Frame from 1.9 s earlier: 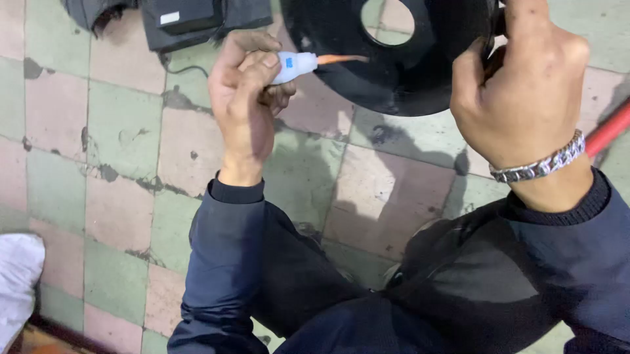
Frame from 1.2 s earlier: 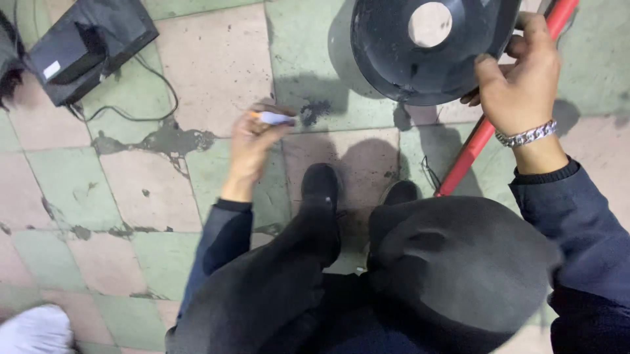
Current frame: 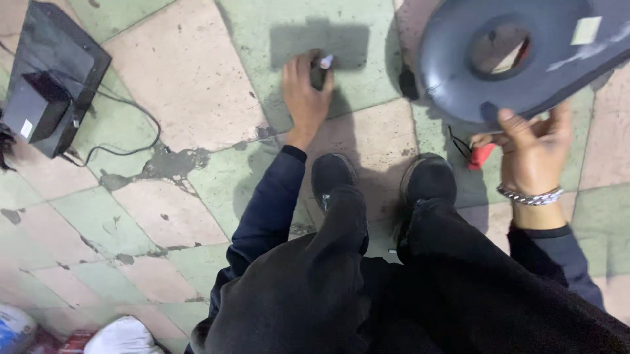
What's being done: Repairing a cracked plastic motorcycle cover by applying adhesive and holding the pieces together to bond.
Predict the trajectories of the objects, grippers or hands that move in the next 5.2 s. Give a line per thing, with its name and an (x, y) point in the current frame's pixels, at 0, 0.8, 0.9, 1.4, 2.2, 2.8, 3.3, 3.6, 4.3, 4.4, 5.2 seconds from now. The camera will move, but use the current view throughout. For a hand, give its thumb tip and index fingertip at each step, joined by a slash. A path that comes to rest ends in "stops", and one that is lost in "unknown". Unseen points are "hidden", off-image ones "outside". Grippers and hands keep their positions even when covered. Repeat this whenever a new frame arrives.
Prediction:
black plastic motorcycle cover: (541, 49) (455, 79) (450, 84) (448, 87) (441, 87) (439, 91) (435, 94) (434, 96) (428, 94) (429, 94) (446, 101)
left hand: (330, 68)/(316, 54) (289, 112)/(281, 103) (292, 103)/(290, 99) (303, 101)/(292, 91) (375, 127)/(374, 121) (381, 110)/(380, 105) (381, 105)/(383, 101) (384, 107)/(383, 101) (386, 99)/(384, 96) (375, 97)/(373, 90) (294, 100)/(295, 97)
right hand: (502, 113)/(536, 88) (435, 140)/(457, 112) (433, 143)/(452, 119) (432, 143)/(451, 117) (434, 136)/(462, 91) (436, 116)/(467, 83) (442, 110)/(474, 78) (440, 113)/(473, 83) (434, 114)/(464, 81) (434, 116)/(468, 89) (441, 123)/(474, 87)

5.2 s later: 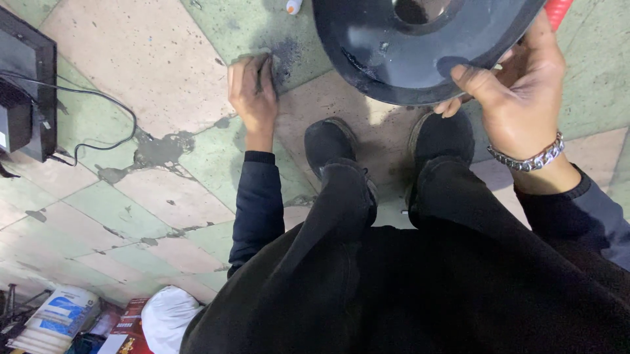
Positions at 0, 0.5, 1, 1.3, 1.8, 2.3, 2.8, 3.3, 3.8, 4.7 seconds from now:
black plastic motorcycle cover: (453, 37) (439, 39) (436, 36) (433, 39) (428, 38) (429, 35) (474, 29) (467, 34) (448, 33) (436, 37)
left hand: (265, 60)/(265, 57) (336, 70)/(334, 64) (369, 56)/(366, 51) (367, 50)/(363, 50) (367, 53)/(359, 50) (347, 53)/(346, 41) (269, 59)/(262, 50) (267, 53)/(263, 56) (350, 72)/(353, 64) (363, 65)/(371, 60)
right hand: (447, 69)/(492, 11) (438, 70)/(479, 15) (432, 69)/(476, 27) (433, 68)/(471, 18) (432, 65)/(472, 18) (433, 63)/(471, 19) (470, 64)/(511, 1) (453, 70)/(485, 25) (437, 76)/(471, 24) (431, 72)/(474, 20)

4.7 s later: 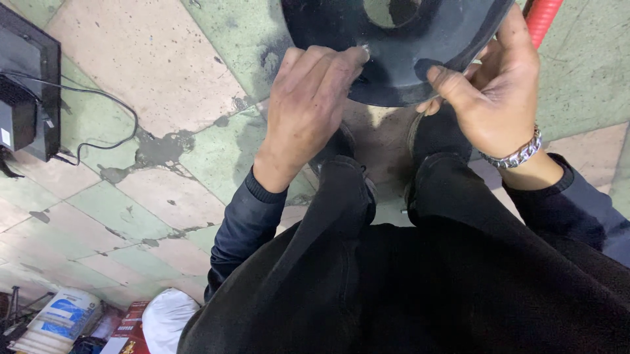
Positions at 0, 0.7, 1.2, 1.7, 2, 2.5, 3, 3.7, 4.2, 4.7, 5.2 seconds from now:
black plastic motorcycle cover: (428, 31) (442, 29) (474, 20) (474, 22) (472, 22) (472, 28) (472, 32) (468, 34) (463, 35) stops
small white glue bottle with orange nozzle: (291, 2) (291, 2) (291, 2) (278, 60) (293, 103) (312, 106) (320, 102) (320, 108) stops
left hand: (355, 59)/(363, 54) (342, 86)/(331, 80) (310, 24)/outside (281, 70)/(271, 62) (285, 117)/(271, 107) (297, 117)/(290, 108) (306, 109)/(297, 107) (309, 112)/(301, 109) (310, 113)/(301, 112) stops
right hand: (424, 66)/(465, 13) (432, 66)/(474, 4) (462, 55)/outside (467, 56)/outside (477, 58)/outside (484, 67)/outside (481, 71)/outside (472, 71)/(531, 5) (474, 71)/(529, 3) (470, 69)/(527, 4) (465, 73)/(529, 1)

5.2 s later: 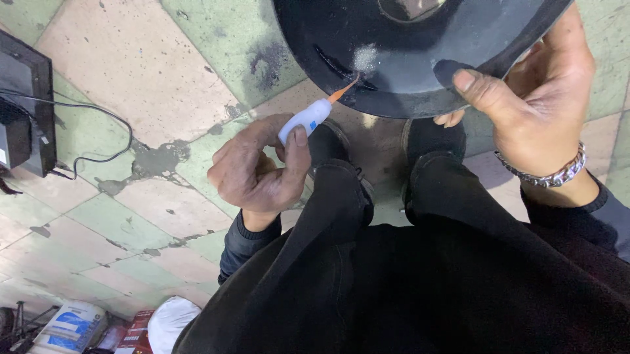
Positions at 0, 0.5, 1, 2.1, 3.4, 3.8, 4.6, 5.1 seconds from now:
black plastic motorcycle cover: (443, 37) (442, 37) (441, 38) (435, 40) (431, 42) stops
right hand: (451, 73)/(510, 1) (455, 73)/(508, 4) (451, 74)/(508, 0) (447, 74)/(493, 8) (446, 79)/(491, 7) (446, 78)/(491, 7) (444, 77)/(488, 12) (444, 78)/(487, 18)

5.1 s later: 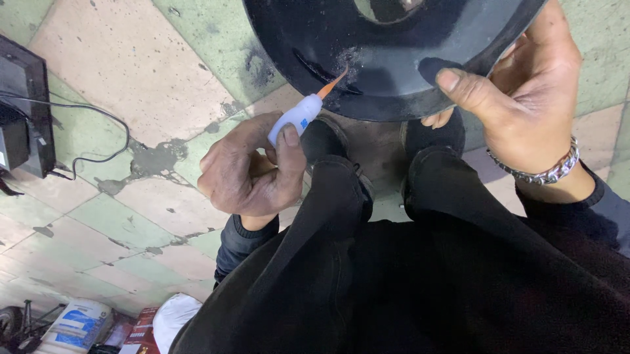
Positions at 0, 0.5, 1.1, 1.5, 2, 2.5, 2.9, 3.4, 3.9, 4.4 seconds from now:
black plastic motorcycle cover: (423, 37) (440, 23) outside outside (453, 21) outside outside outside outside outside
small white glue bottle with orange nozzle: (298, 117) (296, 121) (221, 65) (267, 41) (280, 40) (282, 42) hidden hidden hidden (260, 64)
strip of white tape: hidden hidden hidden hidden hidden outside (383, 71) (385, 97) (383, 84) (328, 37)
left hand: (289, 127)/(274, 120) (280, 129)/(269, 123) (213, 84)/(209, 87) (267, 52)/(264, 62) (277, 53)/(274, 65) (284, 52)/(267, 53) (343, 141)/(322, 7) (374, 128)/(343, 64) (420, 129)/(351, 42) (368, 78)/(355, 76)
right hand: (438, 73)/(481, 10) (444, 69)/outside (477, 33)/outside (514, 5)/outside outside (488, 7)/outside (500, 33)/(486, 7) (501, 36)/(508, 27) (492, 35)/(476, 38) (476, 35)/outside

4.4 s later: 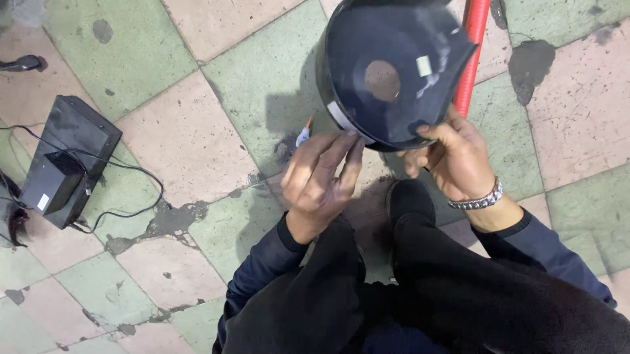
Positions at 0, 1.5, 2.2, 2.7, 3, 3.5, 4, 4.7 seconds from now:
black plastic motorcycle cover: (404, 71) (428, 63) (438, 59) (410, 69) (391, 85) (394, 90) (384, 97) (405, 89)
strip of white tape: (345, 120) (346, 97) (339, 93) (339, 122) (338, 139) (336, 146) (329, 158) (290, 141)
left hand: (364, 142)/(358, 137) (361, 127)/(357, 124) (356, 128)/(353, 130) (339, 143)/(340, 142) (332, 148)/(327, 150) (327, 155)/(323, 154) (312, 170)/(314, 165) (293, 152)/(281, 150)
right hand: (421, 133)/(420, 116) (406, 136)/(420, 116) (403, 132)/(428, 112) (419, 126)/(428, 114) (429, 116)/(428, 121) (433, 115)/(431, 130) (428, 130)/(454, 151) (456, 122)/(481, 144)

